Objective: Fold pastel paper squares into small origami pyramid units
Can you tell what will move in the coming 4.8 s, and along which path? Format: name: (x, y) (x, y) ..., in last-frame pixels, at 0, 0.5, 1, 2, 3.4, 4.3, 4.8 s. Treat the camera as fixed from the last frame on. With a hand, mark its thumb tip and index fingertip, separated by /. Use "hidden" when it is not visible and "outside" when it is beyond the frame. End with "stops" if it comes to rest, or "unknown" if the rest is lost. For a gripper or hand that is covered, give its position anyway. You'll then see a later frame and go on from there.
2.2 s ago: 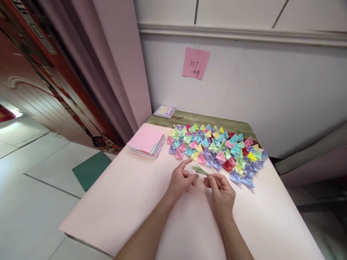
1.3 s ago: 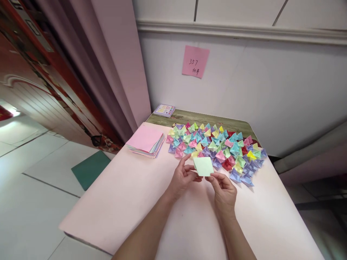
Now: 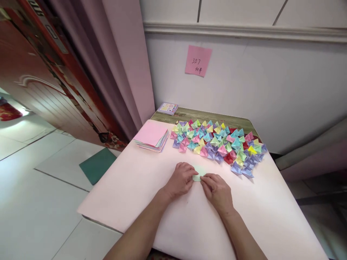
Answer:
light green folded paper: (198, 174) (200, 173) (201, 171) (199, 170) (203, 159) (209, 163) (211, 163)
left hand: (192, 181)/(199, 177) (199, 183)/(199, 178) (198, 172)/(196, 174) (195, 171)/(194, 164) (201, 157)/(198, 160) (208, 169)/(207, 168) (213, 168)/(207, 169)
right hand: (204, 181)/(201, 179) (205, 179)/(205, 181) (206, 176)/(209, 182) (207, 177)/(209, 172) (207, 171)/(211, 155) (210, 167)/(212, 168) (211, 165)/(213, 168)

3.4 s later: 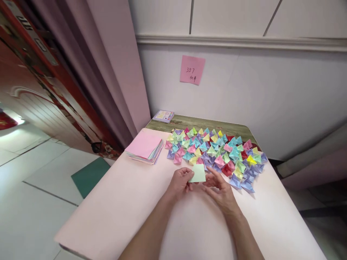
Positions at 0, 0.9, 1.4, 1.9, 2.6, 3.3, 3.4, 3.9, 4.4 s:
light green folded paper: (198, 173) (205, 178) (207, 178) (207, 177) (206, 175) (211, 178) (211, 178) (207, 184) (198, 171)
left hand: (196, 171)/(193, 175) (204, 185)/(203, 183) (209, 185)/(203, 184) (208, 184)/(202, 185) (207, 182)/(201, 183) (209, 185)/(204, 190) (208, 184)/(204, 190) (206, 182)/(202, 189) (200, 176)/(198, 176)
right hand: (203, 188)/(207, 168) (206, 184)/(208, 184) (206, 181)/(209, 183) (207, 179)/(210, 169) (210, 176)/(207, 183) (207, 178)/(208, 184) (209, 178)/(209, 183) (206, 180)/(204, 184) (198, 185)/(204, 173)

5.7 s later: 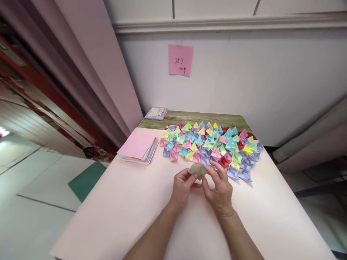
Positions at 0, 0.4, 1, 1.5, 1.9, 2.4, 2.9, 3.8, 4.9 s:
light green folded paper: (197, 171) (194, 170) (197, 173) (200, 176) (199, 177) (200, 178) (200, 175) (203, 173) (207, 173)
left hand: (199, 174)/(199, 172) (194, 170)/(196, 171) (197, 172)/(196, 178) (200, 174)/(201, 177) (199, 174)/(199, 181) (199, 175)/(199, 182) (200, 174)/(200, 181) (199, 173)/(205, 177) (209, 184)/(204, 187)
right hand: (207, 177)/(204, 165) (204, 177)/(202, 166) (201, 180)/(203, 175) (198, 189)/(200, 179) (200, 187)/(203, 186) (199, 191)/(200, 186) (201, 183)/(201, 182) (203, 175)/(204, 175) (205, 173)/(208, 179)

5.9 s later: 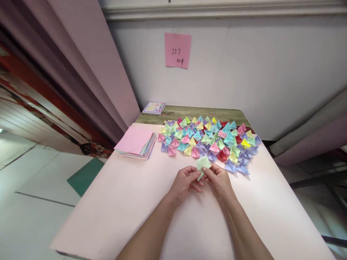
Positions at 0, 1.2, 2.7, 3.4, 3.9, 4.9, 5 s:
light green folded paper: (203, 166) (203, 167) (197, 165) (196, 166) (194, 165) (198, 169) (198, 169)
left hand: (202, 172)/(201, 174) (205, 176)/(200, 178) (196, 168)/(193, 170) (194, 166)/(190, 167) (194, 166)/(191, 167) (195, 168)/(192, 172) (195, 168)/(193, 172)
right hand: (202, 168)/(202, 169) (211, 162)/(204, 173) (208, 165)/(210, 163) (202, 169)/(205, 165) (205, 169)/(201, 161) (196, 184)/(195, 172) (195, 185)/(194, 173)

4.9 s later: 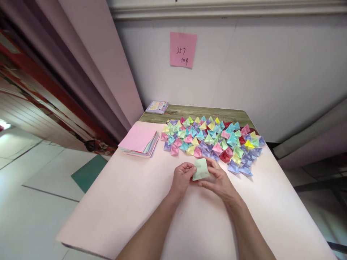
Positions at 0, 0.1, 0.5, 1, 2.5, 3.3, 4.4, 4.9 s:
light green folded paper: (201, 169) (201, 169) (203, 170) (203, 170) (208, 169) (208, 167) (203, 166) (203, 167)
left hand: (198, 167)/(195, 171) (198, 168)/(195, 172) (200, 169)/(197, 173) (202, 170)/(198, 173) (211, 178)/(205, 180) (204, 168)/(207, 176) (207, 172)/(204, 178) (209, 174)/(204, 178)
right hand: (198, 183)/(197, 171) (197, 184)/(196, 173) (198, 181)/(197, 176) (198, 179)/(200, 176) (206, 166)/(209, 177) (207, 167)/(206, 167) (209, 165)/(206, 170) (207, 166)/(206, 170)

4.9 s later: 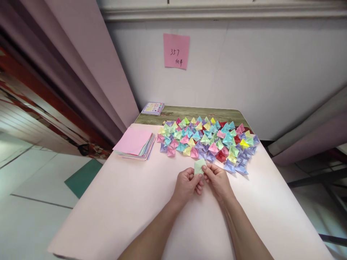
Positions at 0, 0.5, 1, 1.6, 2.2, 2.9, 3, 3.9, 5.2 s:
light green folded paper: (200, 168) (203, 173) (199, 166) (201, 168) (202, 170) (199, 167) (200, 168) (196, 167) (195, 169)
left hand: (205, 174)/(201, 179) (202, 176)/(205, 179) (197, 168)/(196, 173) (197, 169)/(199, 174) (199, 174)/(200, 175) (199, 172)/(196, 171) (201, 174)/(199, 170) (198, 171)/(198, 172) (194, 170)/(194, 169)
right hand: (203, 167)/(202, 171) (206, 166)/(199, 166) (209, 165)/(208, 164) (206, 165)/(205, 164) (208, 164)/(204, 161) (207, 166)/(210, 170) (205, 166)/(210, 171) (204, 171)/(206, 168) (206, 171)/(205, 171)

